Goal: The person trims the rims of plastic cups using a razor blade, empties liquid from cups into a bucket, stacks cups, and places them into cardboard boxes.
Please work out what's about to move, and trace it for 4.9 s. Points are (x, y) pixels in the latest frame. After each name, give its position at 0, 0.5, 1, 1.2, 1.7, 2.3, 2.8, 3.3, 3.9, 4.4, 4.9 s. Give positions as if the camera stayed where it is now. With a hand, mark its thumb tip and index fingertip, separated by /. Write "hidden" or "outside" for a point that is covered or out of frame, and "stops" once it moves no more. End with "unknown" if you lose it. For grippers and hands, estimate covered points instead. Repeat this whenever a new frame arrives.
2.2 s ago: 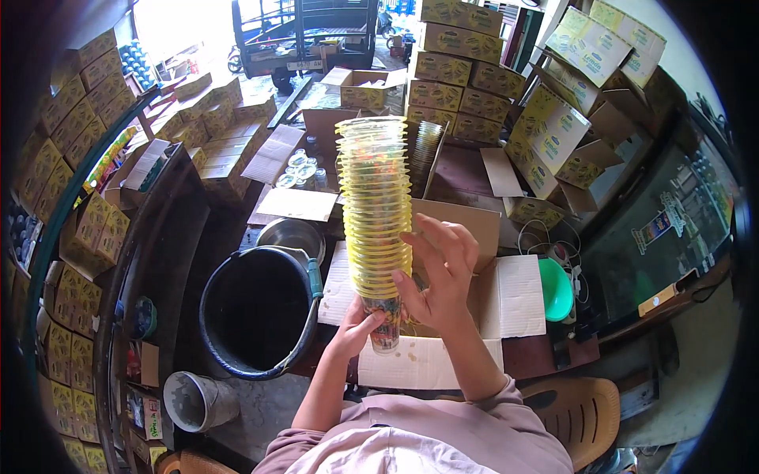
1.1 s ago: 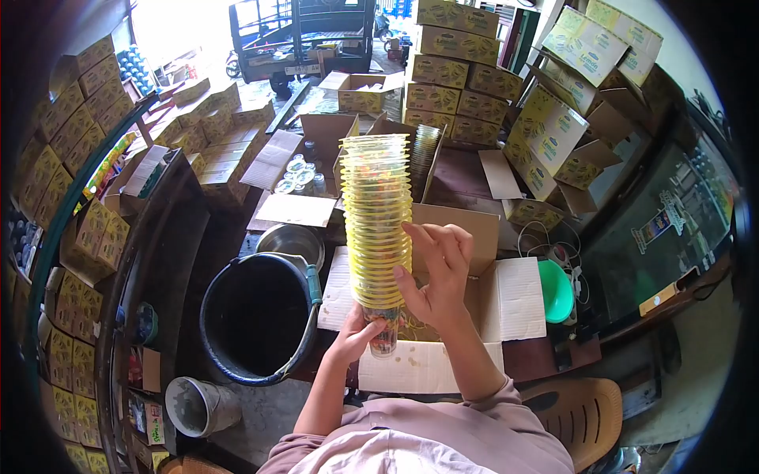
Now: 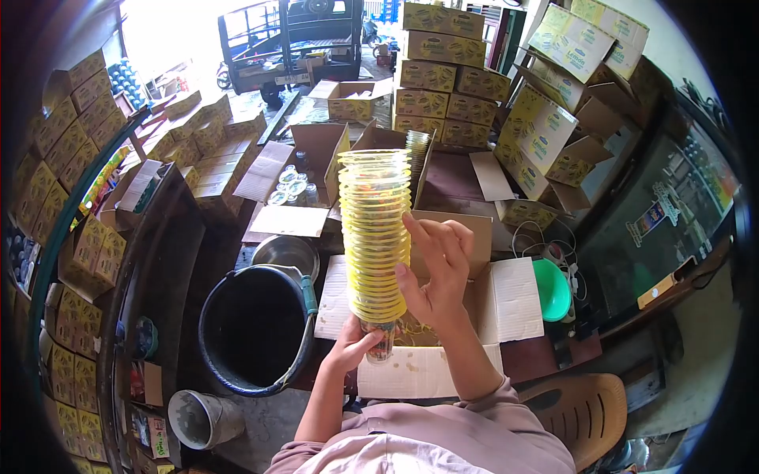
tall stack of yellow-rimmed cups: (376, 246) (383, 247) (388, 249) (390, 248) (389, 250) (391, 253) (393, 254) (393, 255) (423, 268) (419, 261) (403, 258)
left hand: (379, 332)/(382, 308) (383, 336)/(388, 312) (385, 337)/(388, 311) (384, 337)/(388, 312) (383, 337)/(387, 316) (384, 340)/(388, 315) (383, 338)/(382, 311) (382, 338)/(379, 310) (392, 351)/(395, 318) (389, 341)/(390, 305) (373, 334)/(381, 299)
right hand: (398, 263)/(410, 219) (403, 261)/(417, 224) (412, 253)/(434, 206) (414, 253)/(433, 205) (412, 247)/(432, 204) (414, 246)/(433, 208) (422, 238)/(445, 197) (447, 211)/(454, 177) (479, 214)/(438, 128) (461, 221)/(421, 182) (437, 228)/(400, 184)

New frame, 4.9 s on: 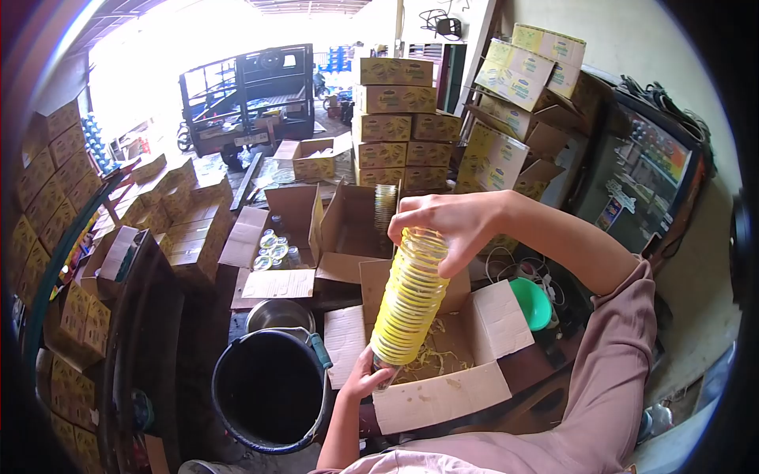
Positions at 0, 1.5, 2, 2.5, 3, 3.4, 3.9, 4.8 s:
tall stack of yellow-rimmed cups: (410, 301) (360, 305) (253, 333) (277, 311) (318, 238) (343, 213) (330, 210) (342, 213)
shorter stack of yellow-rimmed cups: (384, 210) (384, 210) (384, 210) (384, 210) (384, 210) (384, 210) (384, 204) (376, 223)
empty printed plastic cup: hidden (415, 206) (325, 286) (331, 307) (331, 303) stops
left hand: (391, 371)/(390, 341) (379, 355)/(370, 337) (323, 363)/(311, 342) (319, 350)/(313, 336) (326, 271)/(322, 262) (352, 228)/(348, 226) (338, 227)/(333, 224) (355, 228)/(348, 227)
right hand: (442, 272)/(405, 242) (434, 211)/(434, 191) (321, 293)/(323, 276) (330, 316)/(332, 310) (342, 271)/(339, 255) (360, 226)/(381, 219) (375, 218)/(400, 207) (377, 236)/(391, 224)

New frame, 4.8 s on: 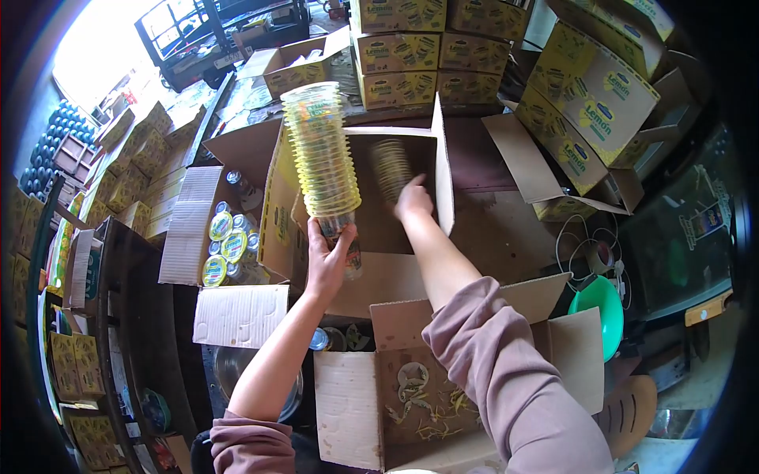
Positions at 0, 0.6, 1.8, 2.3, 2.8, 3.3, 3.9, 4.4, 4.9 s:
tall stack of yellow-rimmed cups: (325, 175) (362, 185) (380, 193) stops
shorter stack of yellow-rimmed cups: (395, 180) (410, 194) stops
lemon drink cup with yellow lid: hidden hidden hidden hidden (106, 348) outside outside outside outside
left hand: (350, 225)/(336, 215) (371, 214)/(366, 214) (239, 276)/(237, 244) (257, 244)/(261, 229) (83, 370)/(80, 344) outside outside outside outside
right hand: (396, 201)/(422, 177) (346, 200)/(357, 196) (350, 234)/(331, 202) (508, 384)/(509, 372) (352, 470)/(366, 439) (380, 451)/(379, 422) outside/(362, 444) outside (354, 437)/(354, 414)

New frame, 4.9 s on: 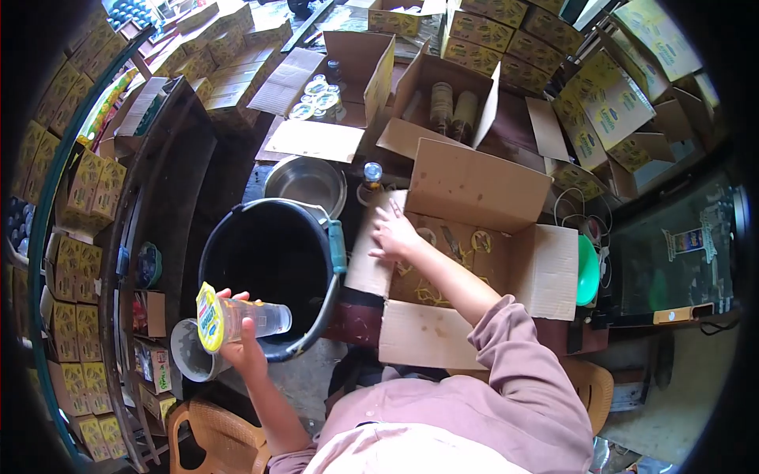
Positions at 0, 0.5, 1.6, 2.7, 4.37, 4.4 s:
lemon drink cup with yellow lid: (243, 319) (237, 292) stops
open cardboard box with rim trimmings: (460, 261) (477, 261) (465, 262) (454, 266) stops
left hand: (249, 318)/(220, 294) (244, 292)/(223, 276) (247, 289)/(226, 273) (245, 283)/(221, 272) (250, 290)/(232, 278) (250, 291)/(231, 279)
right hand: (372, 254)/(378, 237) (393, 197)/(395, 196) (452, 254)/(462, 243) (444, 238)/(458, 240) (474, 264)/(475, 247) (476, 269)/(478, 252)

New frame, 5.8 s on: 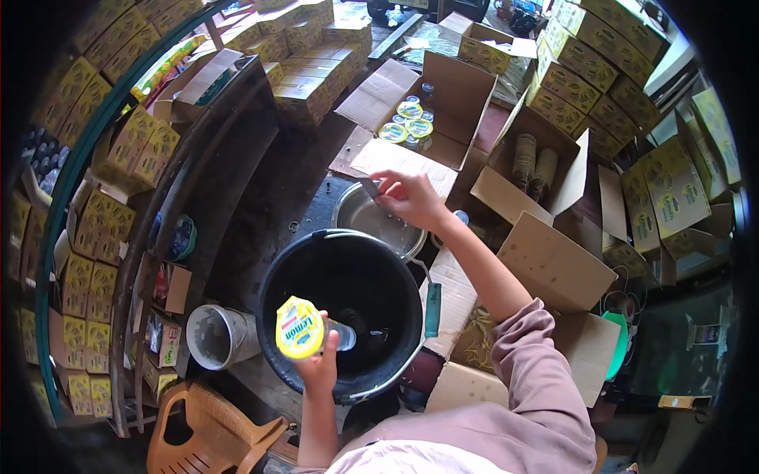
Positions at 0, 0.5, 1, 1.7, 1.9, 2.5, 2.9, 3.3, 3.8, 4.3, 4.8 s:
lemon drink cup with yellow lid: (313, 332) (293, 334) (293, 331) (309, 326) (316, 328) (339, 346) (342, 354) (342, 356) (343, 353) (329, 343) (324, 337)
metal razor blade: (374, 192) (372, 275) (381, 303) (501, 316) (523, 317) (345, 356) (337, 356) (336, 356) (363, 360) (354, 319) (351, 319)
left hand: (336, 331)/(308, 313) (309, 326)/(291, 315) (310, 326)/(291, 315) (327, 326)/(304, 310) (339, 330)/(319, 311) (368, 353)/(336, 327) (373, 361)/(341, 332) (375, 362)/(344, 332) (375, 358)/(342, 330) (362, 347)/(323, 323) (352, 343)/(304, 320)
right hand: (382, 200)/(372, 180) (375, 274)/(370, 238) (378, 307)/(372, 267) (526, 331)/(532, 305) (524, 317)/(534, 290) (379, 356)/(352, 345) (375, 369)/(340, 362) (372, 367)/(334, 365) (402, 366)/(370, 364) (376, 325)/(354, 291) (374, 329)/(358, 312)

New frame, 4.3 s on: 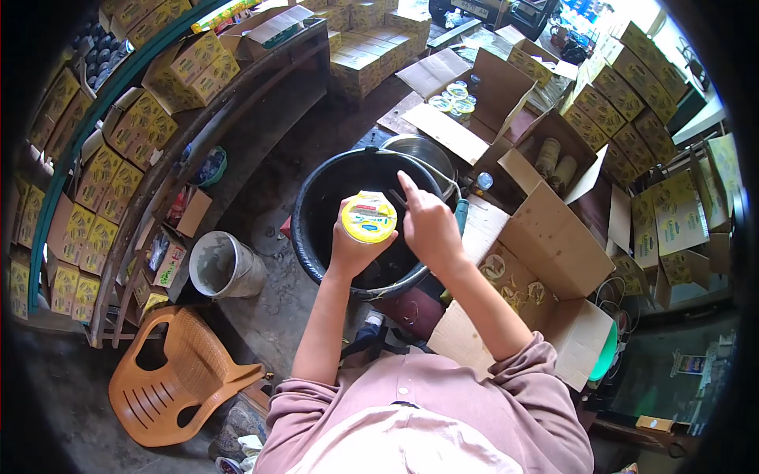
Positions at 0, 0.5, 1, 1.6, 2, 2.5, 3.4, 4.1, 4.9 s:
lemon drink cup with yellow lid: (368, 222) (366, 214) (367, 215) (367, 216) (370, 216) (366, 220) (344, 203) (337, 171) (350, 204)
metal razor blade: (398, 200) (402, 186) (369, 201) (367, 206) (377, 215) (477, 245) (545, 318) (553, 316) (540, 313)
left hand: (396, 233)/(370, 200) (389, 226)/(354, 193) (394, 225)/(353, 198) (395, 225)/(353, 199) (397, 226)/(357, 199) (384, 231)/(359, 197) (359, 235)/(365, 205) (342, 206)/(346, 182) (379, 194)/(350, 206)
right hand: (414, 212)/(406, 172) (420, 199)/(410, 182) (385, 211)/(375, 202) (394, 219)/(377, 208) (402, 225)/(384, 216) (478, 249)/(481, 224) (543, 327)/(547, 319) (548, 321)/(551, 318) (538, 317)/(540, 316)

